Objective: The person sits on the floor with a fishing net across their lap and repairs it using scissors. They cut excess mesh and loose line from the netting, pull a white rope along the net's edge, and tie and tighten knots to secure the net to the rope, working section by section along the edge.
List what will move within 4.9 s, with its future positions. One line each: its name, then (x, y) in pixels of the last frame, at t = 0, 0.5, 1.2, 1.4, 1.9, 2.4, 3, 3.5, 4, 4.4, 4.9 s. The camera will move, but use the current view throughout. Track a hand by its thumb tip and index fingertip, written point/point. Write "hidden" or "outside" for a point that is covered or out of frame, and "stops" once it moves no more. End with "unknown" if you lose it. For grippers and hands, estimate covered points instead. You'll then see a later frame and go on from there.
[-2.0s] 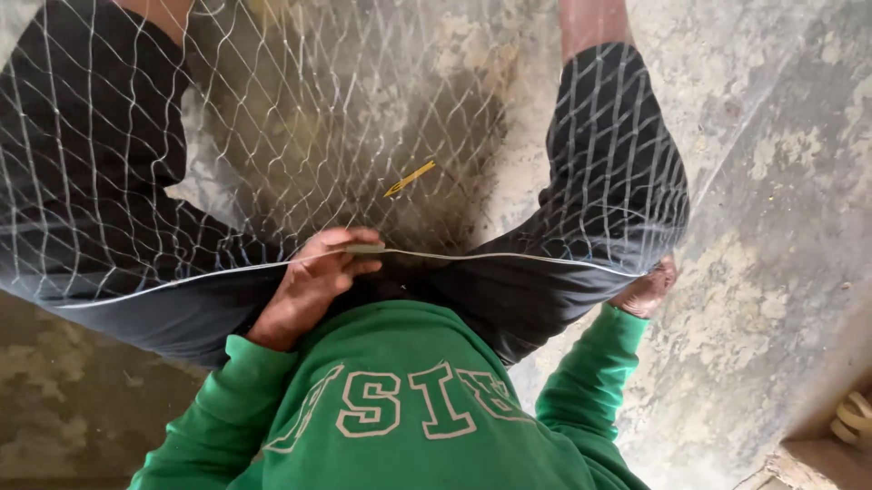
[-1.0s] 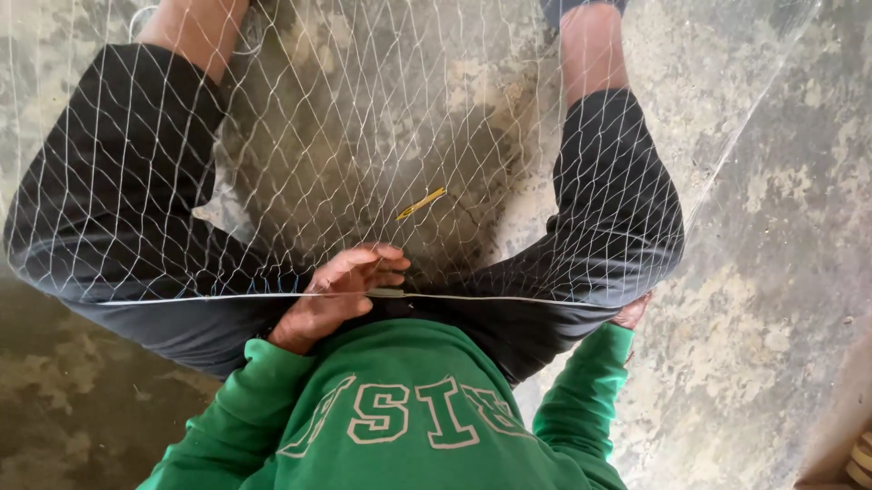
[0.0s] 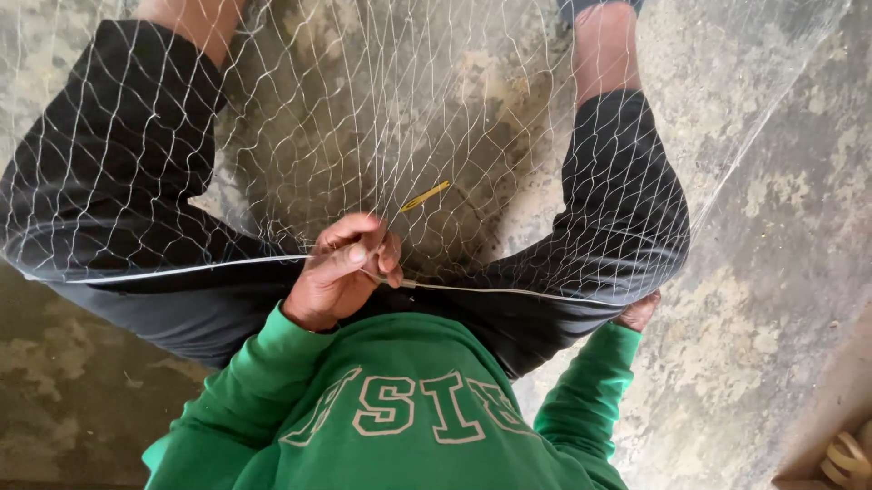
fishing net with white edge rope: (381, 157) (373, 159) (389, 131) (391, 127) (396, 127) (418, 147) (416, 155) (433, 169) (424, 191) (404, 257) (373, 235)
blue-handled scissors: hidden hidden hidden hidden hidden hidden hidden (591, 244) (584, 241) (578, 254) (603, 301)
left hand: (360, 254)/(374, 218) (350, 242)/(369, 235) (339, 266)/(334, 228) (333, 265)/(326, 232) (389, 180)/(404, 169) (381, 206)/(474, 189) (320, 192)/(446, 182) (275, 205)/(420, 195) (264, 217)/(404, 225) (267, 272)/(395, 326) (231, 262)/(336, 321)
right hand: (654, 269)/(641, 252) (676, 266)/(671, 256) (648, 270)/(656, 254) (647, 276)/(658, 258) (642, 279)/(650, 256) (643, 265)/(649, 246) (666, 254)/(653, 247) (628, 213)/(624, 206) (573, 254)/(584, 242) (566, 267)/(582, 260) (587, 331)/(584, 297)

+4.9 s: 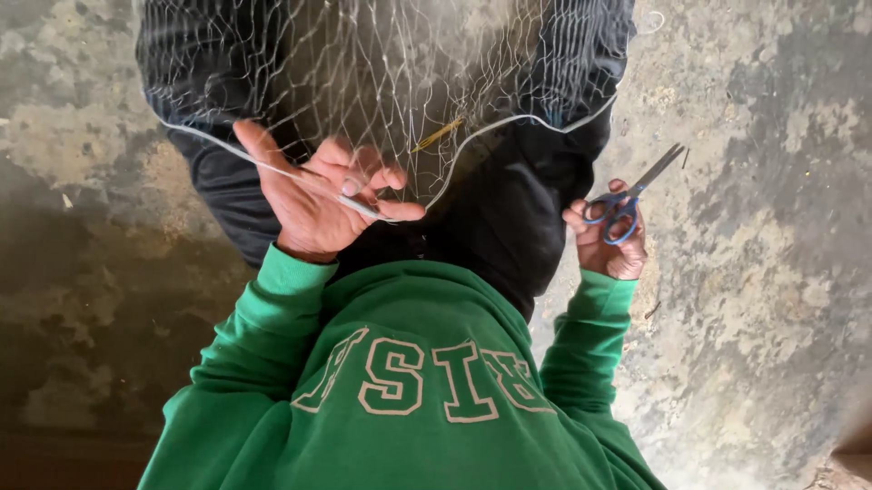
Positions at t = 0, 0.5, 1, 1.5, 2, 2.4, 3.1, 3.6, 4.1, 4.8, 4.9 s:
fishing net with white edge rope: (381, 84) (378, 59) (428, 50) (390, 51) (385, 61) (385, 61) (371, 56) (375, 38) (384, 49) (373, 60) (369, 62)
blue-handled scissors: (631, 195) (454, 97) (509, 161) (484, 157) (498, 145) (493, 152) (510, 108) (500, 107) (508, 109) (494, 125) (493, 141)
left hand: (242, 126)/(346, 162) (301, 163)/(343, 122) (379, 137)/(435, 130) (334, 138)/(361, 141) (330, 155)/(354, 166) (313, 156)/(341, 164) (268, 140)/(300, 145) (262, 115)/(287, 124) (317, 152)/(336, 169) (308, 156)/(325, 164) (306, 156)/(324, 166)
right hand: (615, 234)/(610, 203) (471, 152)/(432, 124) (513, 208)/(483, 178) (485, 199)/(469, 167) (485, 193)/(477, 155) (496, 196)/(475, 160) (527, 166)/(494, 126) (522, 162)/(490, 128) (526, 164)/(494, 126) (506, 179)/(482, 136) (502, 193)/(480, 147)

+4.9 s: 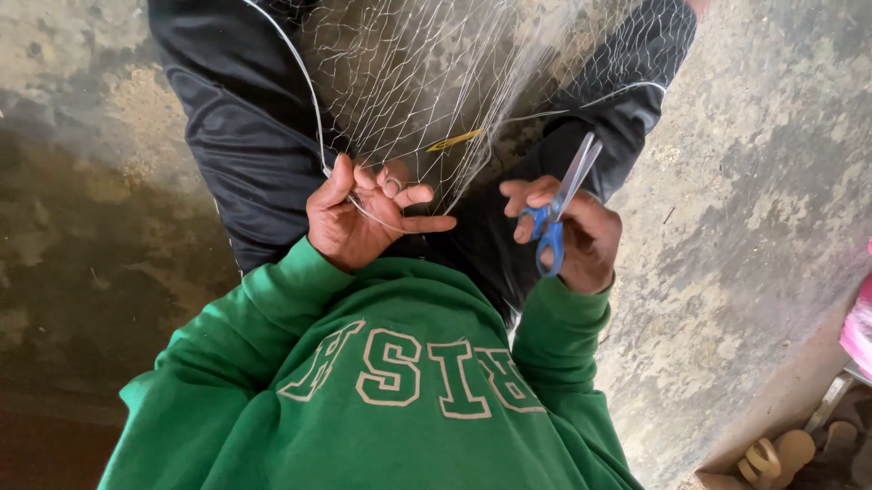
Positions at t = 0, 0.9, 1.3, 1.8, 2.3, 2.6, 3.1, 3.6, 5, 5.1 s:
fishing net with white edge rope: (443, 82) (438, 86) (434, 85) (429, 94) (427, 100) (427, 101) (428, 101) (421, 96) stops
blue-handled scissors: (556, 210) (485, 228) (470, 215) (468, 193) (464, 190) (464, 192) (464, 192) (466, 195) (446, 194) (448, 191)
right hand: (546, 259)/(530, 200) (502, 252)/(488, 217) (490, 232)/(478, 199) (493, 203)/(472, 180) (491, 206)/(471, 181) (489, 206)/(470, 181) (490, 207)/(472, 186) (495, 212)/(474, 190) (452, 224)/(456, 183) (454, 222)/(457, 180)

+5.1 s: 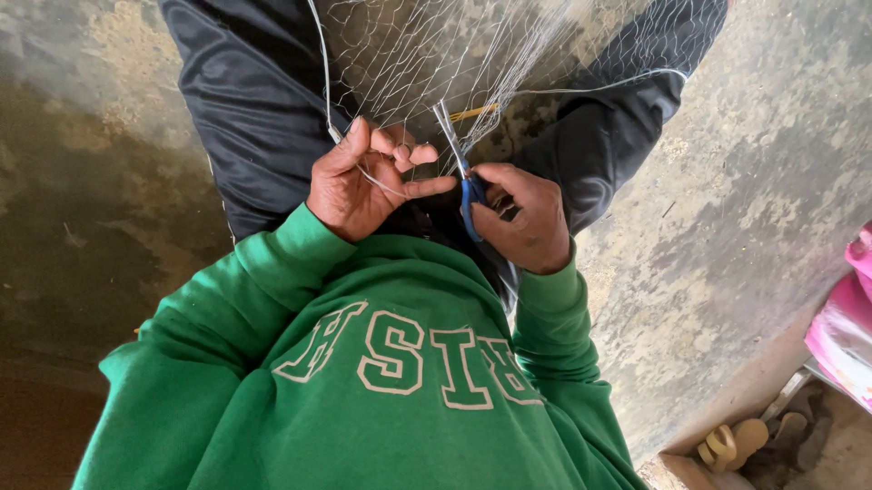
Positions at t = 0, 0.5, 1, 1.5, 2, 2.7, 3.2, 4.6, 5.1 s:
blue-handled scissors: (465, 171) (466, 168) (479, 170) (475, 166) (475, 166) (477, 169) (476, 167) (486, 195) (461, 187)
right hand: (469, 205)/(475, 160) (473, 202)/(479, 157) (486, 208)/(483, 171) (484, 200)/(477, 167) (484, 198)/(478, 167) (484, 207)/(477, 175) (487, 202)/(479, 170) (506, 232)/(478, 207) (487, 212)/(457, 202)

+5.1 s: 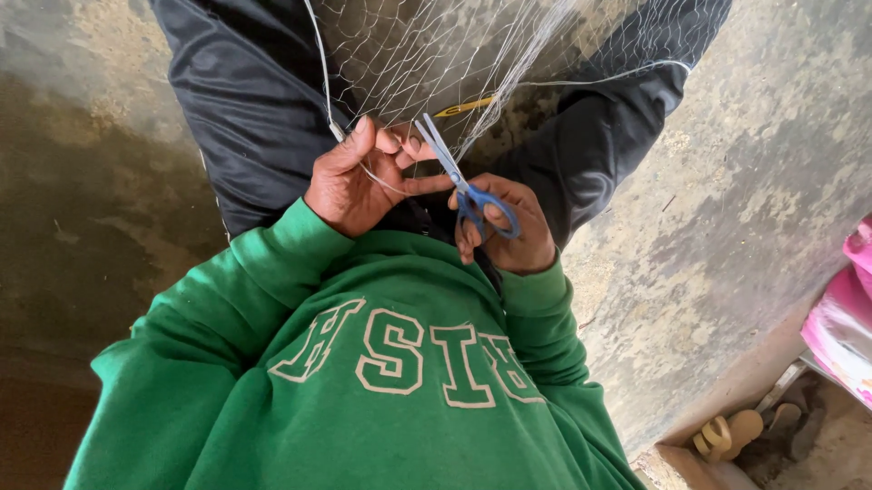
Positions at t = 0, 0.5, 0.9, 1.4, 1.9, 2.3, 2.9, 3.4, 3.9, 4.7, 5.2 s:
fishing net with white edge rope: (447, 61) (442, 61) (435, 61) (429, 60) (427, 61) (422, 62) (421, 62) (426, 62) stops
blue-handled scissors: (461, 184) (457, 179) (461, 181) (461, 186) (459, 187) (455, 187) (453, 187) (453, 186) (473, 182) (432, 169) (431, 159)
left hand: (367, 122)/(394, 149) (375, 129)/(401, 154) (376, 136)/(399, 157) (383, 147)/(401, 164) (387, 150)/(400, 170) (395, 155)/(402, 170) (407, 157)/(402, 177) (401, 155)/(401, 174) (386, 148)/(401, 165) (352, 124)/(366, 161) (358, 128)/(371, 165)
right hand: (487, 209)/(457, 199) (485, 205)/(457, 194) (489, 208)/(460, 198) (486, 208)/(460, 202) (482, 212)/(461, 204) (476, 213)/(463, 204) (469, 216)/(456, 203) (467, 217)/(456, 202) (487, 215)/(463, 197) (437, 196)/(444, 161) (437, 175)/(449, 149)

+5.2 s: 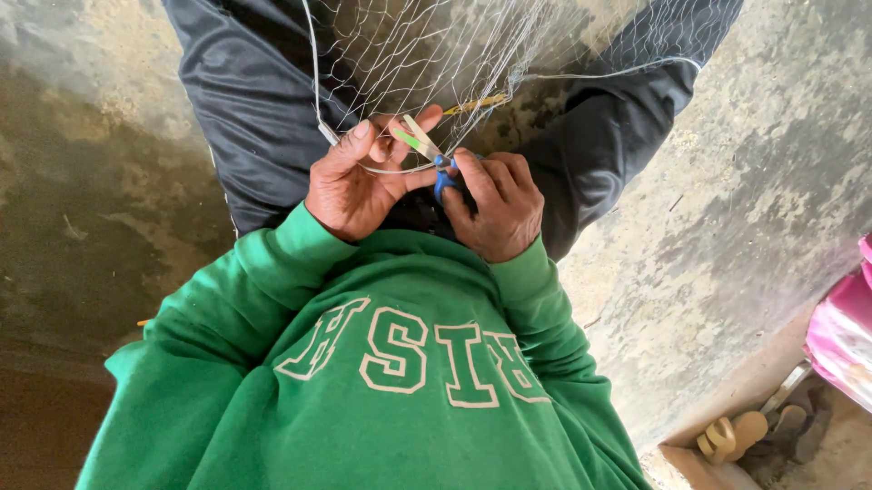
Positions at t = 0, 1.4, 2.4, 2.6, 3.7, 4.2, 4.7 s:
fishing net with white edge rope: (436, 61) (438, 62) (434, 63) (432, 64) (675, 218) (649, 139) (546, 36)
blue-handled scissors: (439, 161) (440, 159) (440, 159) (442, 159) (730, 292) (643, 277) (582, 194)
left hand: (365, 130)/(379, 167) (363, 127)/(377, 163) (369, 131)/(383, 164) (368, 129)/(384, 163) (508, 312)/(515, 316) (404, 252)/(513, 242) (337, 123)/(452, 160)
right hand: (444, 176)/(457, 151) (450, 180)/(459, 153) (448, 184)/(457, 151) (452, 182)/(461, 153) (698, 325)/(708, 295) (631, 323)/(614, 283) (571, 239)/(555, 198)

